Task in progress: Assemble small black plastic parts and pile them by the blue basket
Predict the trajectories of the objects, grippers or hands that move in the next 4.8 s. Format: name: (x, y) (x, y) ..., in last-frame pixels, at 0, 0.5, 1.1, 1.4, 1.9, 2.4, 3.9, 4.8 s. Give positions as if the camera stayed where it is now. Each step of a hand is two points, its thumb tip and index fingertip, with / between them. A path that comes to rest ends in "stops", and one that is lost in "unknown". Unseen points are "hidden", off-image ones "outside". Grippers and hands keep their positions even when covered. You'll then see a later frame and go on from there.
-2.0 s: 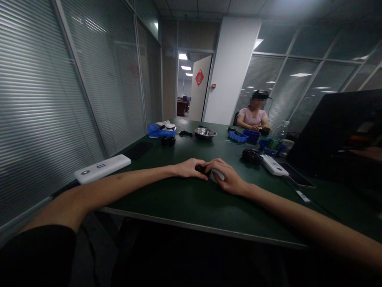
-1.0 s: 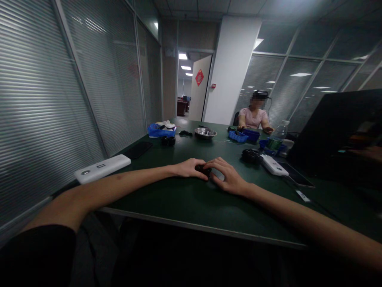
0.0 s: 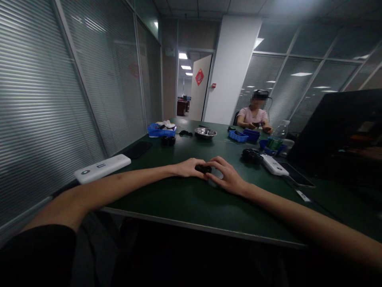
right hand: (210, 175)/(204, 166) (212, 176)/(204, 170) (214, 173)/(207, 174) (213, 175)/(205, 169) stops

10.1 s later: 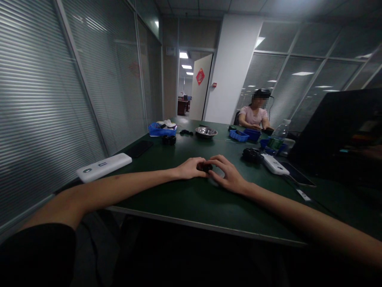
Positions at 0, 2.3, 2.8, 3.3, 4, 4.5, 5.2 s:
left hand: (211, 177)/(208, 169) (151, 146)/(144, 138) (146, 144)/(141, 136) unknown

